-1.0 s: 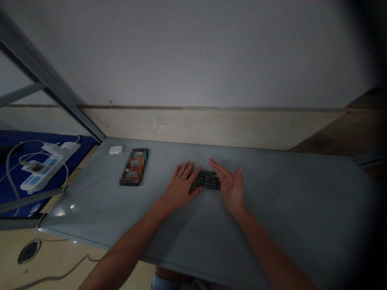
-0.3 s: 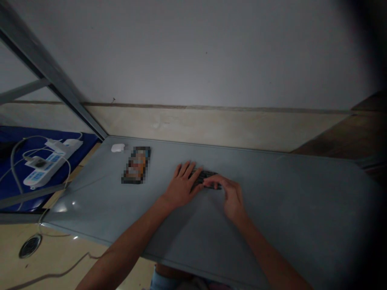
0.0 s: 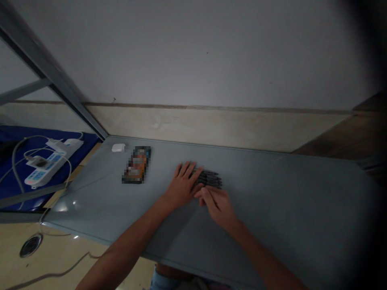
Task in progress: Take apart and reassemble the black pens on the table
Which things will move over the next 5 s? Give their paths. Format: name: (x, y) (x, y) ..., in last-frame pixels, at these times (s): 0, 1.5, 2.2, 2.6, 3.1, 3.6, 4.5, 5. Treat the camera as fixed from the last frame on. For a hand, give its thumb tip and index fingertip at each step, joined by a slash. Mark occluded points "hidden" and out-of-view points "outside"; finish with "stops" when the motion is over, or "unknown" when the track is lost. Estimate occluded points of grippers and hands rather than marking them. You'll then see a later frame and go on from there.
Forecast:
bunch of black pens: (207, 179) (207, 179) (207, 179) (207, 179) (209, 181) (206, 181) (200, 175) (201, 175)
left hand: (202, 185)/(203, 169) (223, 225)/(226, 213) (210, 198)/(214, 194) (191, 174)/(190, 175) (195, 177)/(195, 179) (207, 195)/(203, 189) (199, 187)/(197, 184) (200, 184)/(197, 185)

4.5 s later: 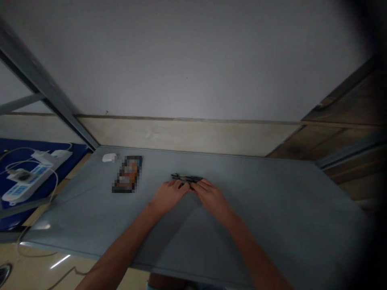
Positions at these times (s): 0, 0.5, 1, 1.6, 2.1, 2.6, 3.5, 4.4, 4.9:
left hand: (187, 191)/(185, 188) (188, 189)/(186, 189) (186, 186)/(184, 187) (190, 192)/(190, 188) (189, 190)/(189, 185) (188, 188)/(188, 185) (186, 183)/(177, 190) (186, 188)/(188, 185) (183, 179)/(182, 187)
right hand: (192, 191)/(187, 190) (193, 191)/(189, 187) (194, 189)/(192, 183) (193, 186)/(190, 182) (192, 188)/(188, 183) (190, 189)/(186, 180) (206, 179)/(199, 176) (202, 178)/(199, 185) (202, 178)/(202, 187)

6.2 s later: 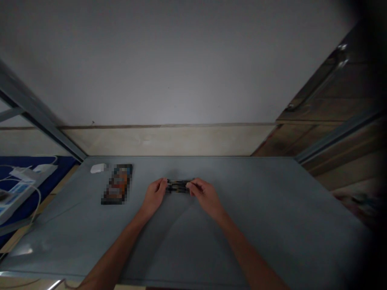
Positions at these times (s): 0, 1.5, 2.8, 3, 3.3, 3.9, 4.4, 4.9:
right hand: (189, 183)/(187, 189) (189, 182)/(191, 196) (191, 180)/(189, 193) (191, 180)/(191, 197) (187, 185)/(188, 193) (188, 184)/(187, 190) stops

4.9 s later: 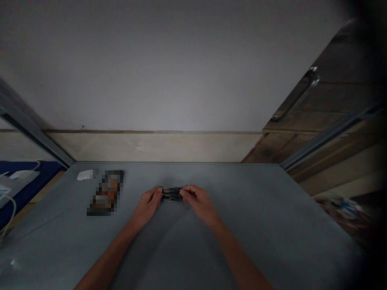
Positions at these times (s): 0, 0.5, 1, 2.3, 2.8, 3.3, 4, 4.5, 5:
left hand: (161, 187)/(159, 200) (164, 189)/(162, 201) (164, 189)/(161, 201) (172, 203)/(167, 211) (167, 196)/(162, 204) (170, 198)/(162, 206) (169, 198)/(162, 205) (169, 197)/(162, 205) (170, 200)/(166, 198)
right hand: (181, 190)/(180, 196) (183, 188)/(182, 197) (184, 188)/(183, 200) (191, 185)/(185, 195) (197, 194)/(196, 191) (190, 186)/(187, 185) (186, 188)/(184, 186) (187, 187)/(183, 186) (183, 191)/(180, 189)

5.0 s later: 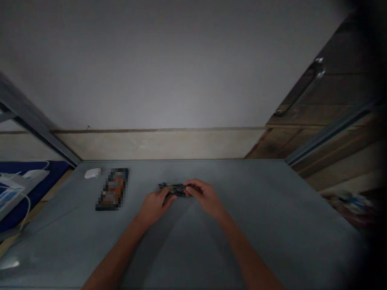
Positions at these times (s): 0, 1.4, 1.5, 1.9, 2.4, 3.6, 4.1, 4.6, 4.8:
left hand: (174, 196)/(170, 194) (178, 202)/(177, 197) (178, 202)/(177, 198) (178, 203)/(178, 199) (178, 203)/(177, 197) (170, 193)/(165, 202) (169, 194)/(165, 203) (171, 192)/(169, 205) (174, 193)/(174, 199)
right hand: (187, 188)/(183, 185) (179, 192)/(182, 204) (179, 192)/(183, 207) (178, 192)/(185, 208) (179, 192)/(181, 206) (176, 198)/(180, 202) (175, 196)/(183, 208) (174, 199)/(174, 198) (179, 192)/(177, 192)

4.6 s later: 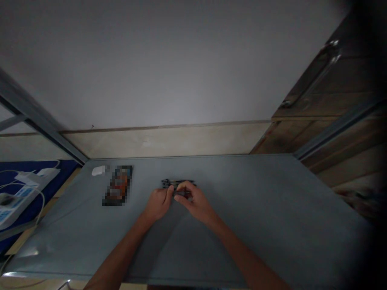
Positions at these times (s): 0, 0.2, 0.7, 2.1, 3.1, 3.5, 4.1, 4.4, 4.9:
black pen: (180, 193) (180, 187) (174, 199) (208, 190) stops
left hand: (173, 188)/(173, 200) (177, 189)/(177, 195) (173, 182)/(177, 184) (142, 182)/(134, 172) (155, 183)/(149, 172) (147, 181)/(140, 171) (145, 179)/(137, 168) (135, 176)/(127, 167) (149, 176)/(146, 167)
right hand: (176, 194)/(177, 194) (182, 188)/(180, 188) (172, 204)/(173, 196) (219, 170)/(219, 186) stops

